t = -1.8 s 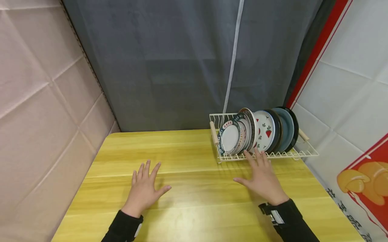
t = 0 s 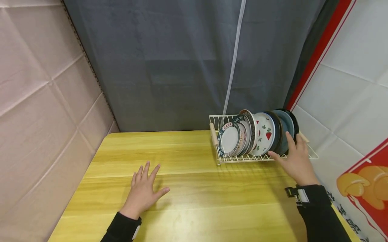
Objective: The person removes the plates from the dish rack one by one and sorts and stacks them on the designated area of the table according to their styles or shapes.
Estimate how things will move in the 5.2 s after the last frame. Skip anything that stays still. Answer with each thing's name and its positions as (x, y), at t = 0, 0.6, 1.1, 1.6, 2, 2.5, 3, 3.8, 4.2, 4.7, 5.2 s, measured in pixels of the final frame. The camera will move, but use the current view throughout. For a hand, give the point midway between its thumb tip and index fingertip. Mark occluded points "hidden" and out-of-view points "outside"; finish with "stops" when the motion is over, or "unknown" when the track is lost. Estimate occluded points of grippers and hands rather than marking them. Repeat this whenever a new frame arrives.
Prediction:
cream plate with dark patterned rim: (296, 126) (296, 126) (296, 126) (296, 127) (296, 127) (296, 128) (297, 128) (323, 116) (328, 116) (308, 127) (285, 138)
right hand: (282, 142) (293, 133) (296, 130) (302, 128) (301, 127) (300, 138) (308, 136) (354, 125) (361, 127) (341, 142) (318, 154)

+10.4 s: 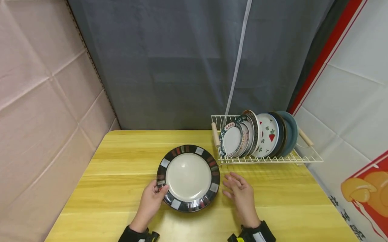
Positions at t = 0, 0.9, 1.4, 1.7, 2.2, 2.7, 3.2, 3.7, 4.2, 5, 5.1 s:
cream plate with dark patterned rim: (189, 177) (130, 164) (115, 167) stops
left hand: (167, 185) (117, 180) (104, 184) (102, 186) (103, 186) (105, 186) (107, 193) (107, 191) (126, 184) (153, 183) (155, 184)
right hand: (233, 176) (248, 175) (249, 174) (249, 176) (249, 176) (247, 176) (248, 176) (248, 176) (248, 175) (251, 174) (253, 173)

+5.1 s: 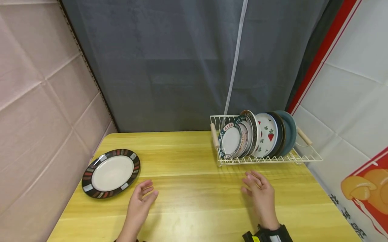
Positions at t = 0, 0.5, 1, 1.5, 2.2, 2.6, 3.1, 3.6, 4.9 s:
plain blue-grey plate: (290, 133) (290, 133) (290, 133) (290, 133) (290, 132) (291, 133) (291, 130) (314, 125) hidden
left hand: (154, 187) (159, 189) (160, 190) (159, 191) (159, 191) (159, 191) (158, 191) (160, 192) (163, 190)
right hand: (253, 173) (277, 161) (295, 145) (305, 138) (300, 135) (294, 141) (304, 142) (335, 139) unknown

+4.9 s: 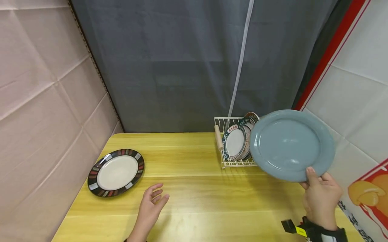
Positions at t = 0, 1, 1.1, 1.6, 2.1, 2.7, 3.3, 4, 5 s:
plain blue-grey plate: hidden (232, 168) (229, 170) (216, 178) (203, 185) (200, 188) (200, 189) (196, 187) (142, 170)
left hand: (166, 191) (170, 190) (170, 190) (175, 191) (179, 192) (178, 192) (178, 194) (173, 194) (127, 190)

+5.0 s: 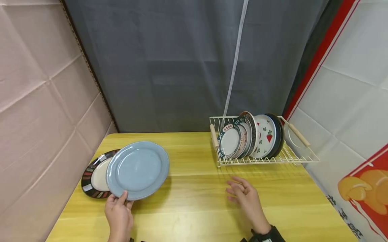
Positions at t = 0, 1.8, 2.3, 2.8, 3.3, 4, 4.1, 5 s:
plain blue-grey plate: (138, 170) hidden (110, 175) stops
right hand: (235, 182) (239, 183) (238, 184) (236, 185) (235, 186) (245, 181) (248, 179) (276, 159)

